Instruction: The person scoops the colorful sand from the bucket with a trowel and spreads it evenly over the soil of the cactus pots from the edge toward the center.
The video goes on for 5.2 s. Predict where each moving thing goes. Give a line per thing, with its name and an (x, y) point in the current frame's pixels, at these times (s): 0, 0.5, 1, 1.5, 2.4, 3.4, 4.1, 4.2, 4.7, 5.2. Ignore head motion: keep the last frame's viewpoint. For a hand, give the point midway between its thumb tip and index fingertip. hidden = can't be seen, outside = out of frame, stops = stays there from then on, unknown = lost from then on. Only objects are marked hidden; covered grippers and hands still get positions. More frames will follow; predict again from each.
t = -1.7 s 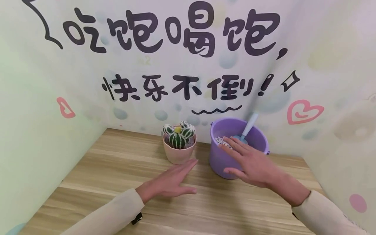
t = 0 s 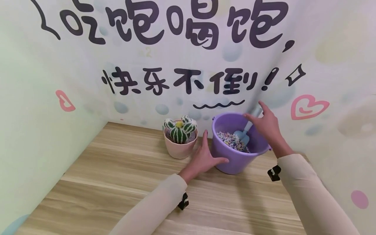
right hand: (251, 106) (258, 108) (255, 108) (253, 114) (250, 118) stops

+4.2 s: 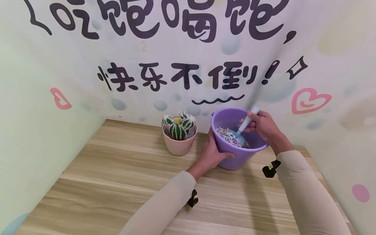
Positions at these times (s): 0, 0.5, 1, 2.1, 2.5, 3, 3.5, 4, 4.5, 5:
light blue plastic trowel: (240, 130) (240, 130) (241, 129) (244, 122) (245, 121) (248, 121) (251, 123) (252, 128) (249, 133) (247, 138)
left hand: (223, 138) (223, 138) (223, 138) (222, 138) (219, 138) (216, 141) (208, 143) (193, 145) (178, 140) (177, 133)
right hand: (245, 114) (245, 114) (247, 113) (257, 110) (261, 108) (266, 109) (271, 112) (271, 120) (270, 126) (272, 132)

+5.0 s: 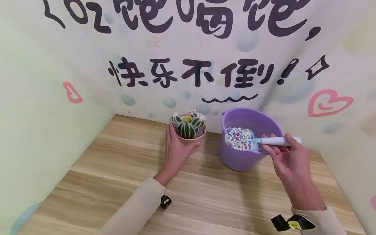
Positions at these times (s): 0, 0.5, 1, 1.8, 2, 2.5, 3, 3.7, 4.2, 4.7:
light blue plastic trowel: (258, 140) (256, 145) (251, 148) (243, 154) (242, 154) (236, 157) (233, 156) stops
pink pot with cactus: (189, 133) (188, 133) (188, 133) (188, 138) (189, 139) (189, 144) (190, 148) (192, 153) stops
left hand: (186, 131) (186, 129) (184, 130) (183, 134) (184, 135) (182, 139) (182, 143) (183, 149) stops
right hand: (286, 135) (285, 139) (279, 143) (271, 148) (269, 150) (261, 153) (257, 152) (254, 151) stops

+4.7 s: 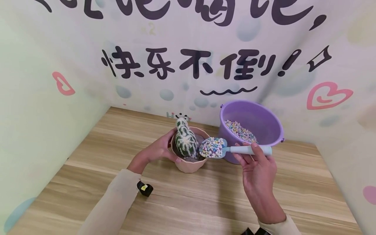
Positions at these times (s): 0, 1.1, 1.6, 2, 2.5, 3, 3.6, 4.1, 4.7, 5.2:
light blue plastic trowel: (230, 149) (231, 147) (230, 146) (231, 145) (232, 144) (234, 143) (234, 142) stops
left hand: (181, 142) (182, 142) (183, 142) (187, 140) stops
right hand: (252, 142) (251, 139) (251, 138) (251, 137) (253, 136) (255, 133) (256, 132) (256, 131) (256, 131) (257, 127)

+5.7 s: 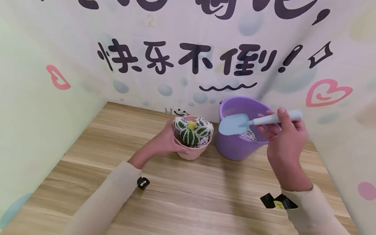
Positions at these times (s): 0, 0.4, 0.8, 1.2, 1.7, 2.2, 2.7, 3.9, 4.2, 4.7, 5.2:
light blue plastic trowel: (253, 122) (272, 113) (275, 109) (264, 109) (258, 111) (253, 112) (250, 116) (249, 119) stops
right hand: (280, 109) (298, 99) (295, 95) (281, 95) (270, 97) (264, 99) (259, 102) stops

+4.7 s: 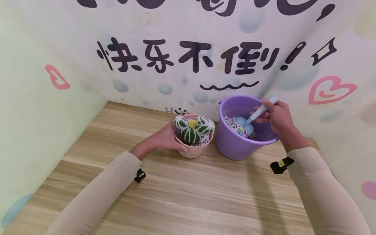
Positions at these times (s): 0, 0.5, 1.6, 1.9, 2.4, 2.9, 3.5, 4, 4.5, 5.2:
light blue plastic trowel: (251, 119) (250, 119) (254, 114) (256, 112) (265, 112) (270, 116) (271, 126) (268, 133) (263, 139) (254, 147)
right hand: (261, 101) (260, 102) (270, 99) (274, 98) (286, 101) (292, 107) (296, 118) (295, 124) (291, 131) (281, 138)

